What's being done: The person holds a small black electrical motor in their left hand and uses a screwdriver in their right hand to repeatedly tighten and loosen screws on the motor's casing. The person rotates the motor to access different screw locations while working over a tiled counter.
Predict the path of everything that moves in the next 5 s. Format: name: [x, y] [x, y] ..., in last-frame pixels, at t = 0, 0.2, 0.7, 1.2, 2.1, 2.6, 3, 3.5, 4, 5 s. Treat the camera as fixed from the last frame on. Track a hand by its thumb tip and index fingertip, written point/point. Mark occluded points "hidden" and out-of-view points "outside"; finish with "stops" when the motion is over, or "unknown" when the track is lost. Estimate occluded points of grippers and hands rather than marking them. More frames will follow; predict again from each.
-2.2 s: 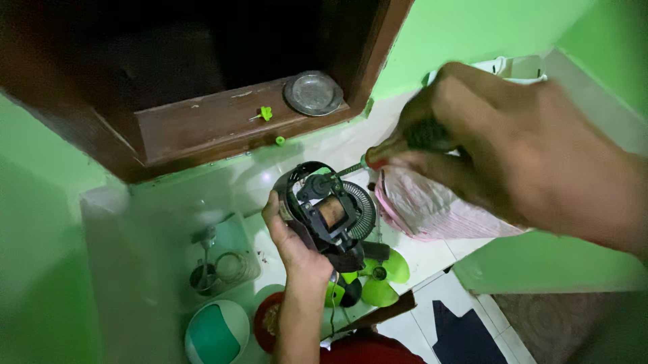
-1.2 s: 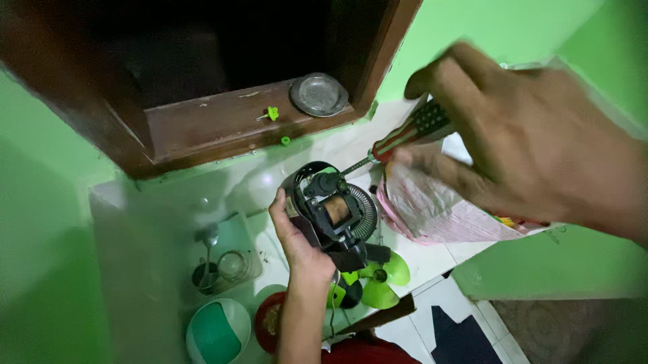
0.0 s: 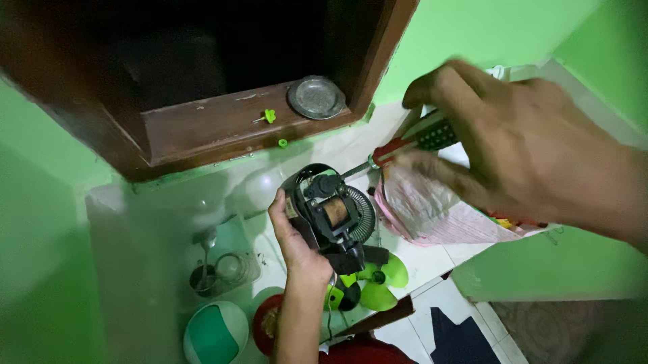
right hand: [418, 167]/[437, 112] [423, 169]/[436, 121] [416, 182]/[436, 129] [417, 177]/[418, 125] [419, 176]/[421, 124] [406, 170]/[423, 115] [417, 182]/[419, 125] [407, 169]/[439, 118] [410, 179]/[412, 144] [404, 167]/[427, 129]

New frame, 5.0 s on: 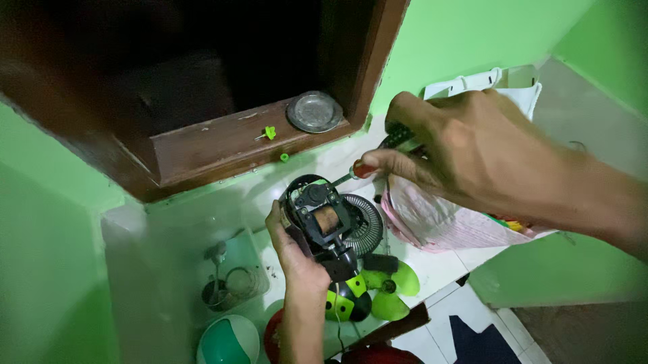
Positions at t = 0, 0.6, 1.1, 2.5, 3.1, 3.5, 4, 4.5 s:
small black fan motor: [318, 221] [309, 222] [231, 248] [290, 233] [317, 231] [320, 229] [331, 224] [329, 221]
screwdriver with American flag handle: [375, 160] [380, 173] [255, 187] [326, 194] [343, 195] [348, 190] [369, 178] [411, 169]
left hand: [271, 205]/[304, 191] [264, 210]/[294, 197] [181, 257]/[221, 228] [245, 222]/[282, 199] [274, 218]/[302, 202] [275, 214]/[302, 200] [282, 208]/[316, 195] [279, 208]/[314, 193]
right hand: [388, 177]/[408, 138] [386, 185]/[381, 171] [248, 190]/[241, 179] [287, 210]/[297, 197] [306, 211]/[313, 194] [312, 208]/[322, 193] [339, 200]/[359, 157] [434, 187]/[411, 161]

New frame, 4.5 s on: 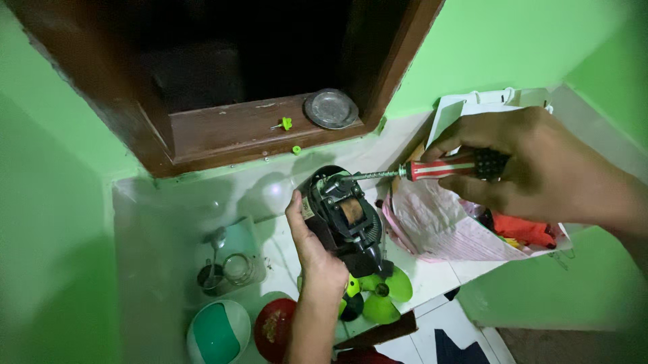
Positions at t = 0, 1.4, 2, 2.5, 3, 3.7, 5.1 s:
small black fan motor: [340, 213] [347, 214] [352, 215] [353, 216] [356, 214] [363, 212] [382, 214]
screwdriver with American flag handle: [430, 169] [413, 150] [422, 153] [424, 159] [425, 153] [440, 161] [469, 159]
left hand: [293, 195]/[327, 185] [303, 192]/[338, 188] [309, 191]/[334, 184] [311, 191]/[341, 186] [317, 190]/[338, 185] [327, 188]/[347, 184] [346, 183]/[371, 182]
right hand: [451, 188]/[431, 161] [452, 147]/[453, 106] [458, 153]/[468, 107] [452, 158]/[463, 112] [456, 150]/[474, 108] [463, 164]/[475, 131] [498, 177]/[508, 121]

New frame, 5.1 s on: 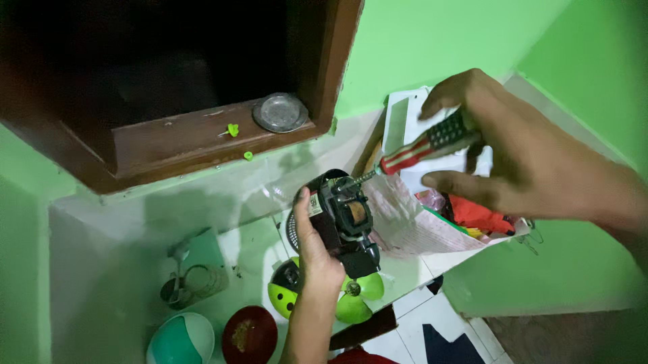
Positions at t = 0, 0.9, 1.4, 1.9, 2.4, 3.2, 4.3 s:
screwdriver with American flag handle: [405, 156] [411, 163] [406, 158] [415, 164] [422, 169] [418, 166] [428, 174]
left hand: [302, 189]/[329, 186] [306, 188]/[325, 186] [302, 190]/[332, 187] [311, 190]/[332, 188] [314, 193]/[334, 189] stops
right hand: [431, 171]/[436, 118] [423, 168]/[429, 138] [421, 178]/[428, 121] [439, 156]/[452, 133] [426, 181]/[431, 129] [450, 171]/[465, 137] [443, 183]/[454, 139]

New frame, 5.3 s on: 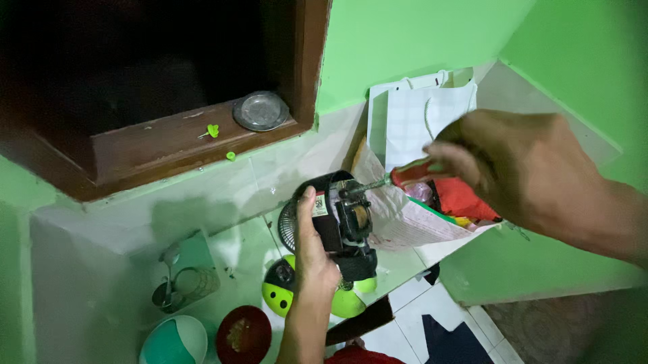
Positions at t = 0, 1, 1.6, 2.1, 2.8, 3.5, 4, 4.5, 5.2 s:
screwdriver with American flag handle: [413, 172] [423, 184] [420, 177] [403, 168] [403, 168] [395, 165] [403, 170] [400, 167] [406, 165]
left hand: [308, 191]/[331, 189] [305, 191]/[323, 184] [308, 188]/[336, 185] [302, 191]/[333, 187] [302, 193]/[340, 190] [306, 191]/[341, 187] [309, 192]/[349, 192] stops
right hand: [434, 174]/[430, 152] [464, 192]/[467, 165] [443, 156]/[447, 135] [431, 166]/[436, 127] [413, 171]/[421, 124] [415, 171]/[427, 124] [420, 182]/[419, 134] [411, 172]/[421, 141] [412, 172]/[428, 124]

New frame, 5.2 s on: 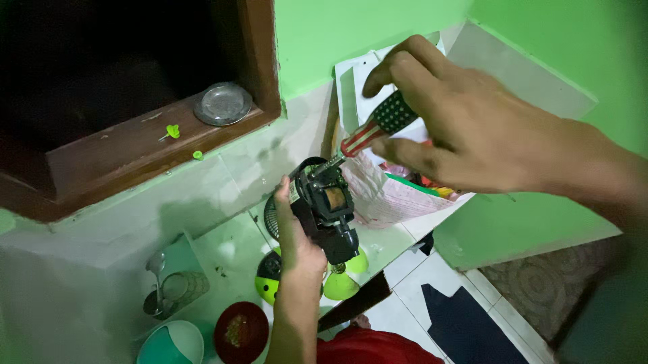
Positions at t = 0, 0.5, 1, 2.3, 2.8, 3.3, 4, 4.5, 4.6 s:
small black fan motor: [323, 204] [326, 204] [327, 203] [317, 202] [316, 200] [320, 195] [330, 198] stops
screwdriver with American flag handle: [362, 136] [363, 142] [367, 137] [399, 159] [412, 173] [411, 148] [380, 163] [397, 164] [398, 163]
left hand: [281, 179]/[323, 175] [284, 179]/[323, 173] [287, 176]/[316, 169] [269, 181]/[296, 168] [265, 182]/[301, 166] [274, 181]/[303, 165] [271, 185]/[304, 164] [280, 188]/[313, 167] [280, 189]/[313, 166]
right hand: [368, 143]/[380, 91] [374, 149]/[381, 117] [378, 142]/[394, 104] [419, 160]/[453, 132] [433, 199]/[431, 155] [380, 184]/[400, 147] [345, 198]/[353, 158] [356, 205]/[372, 171] [351, 208]/[366, 162]

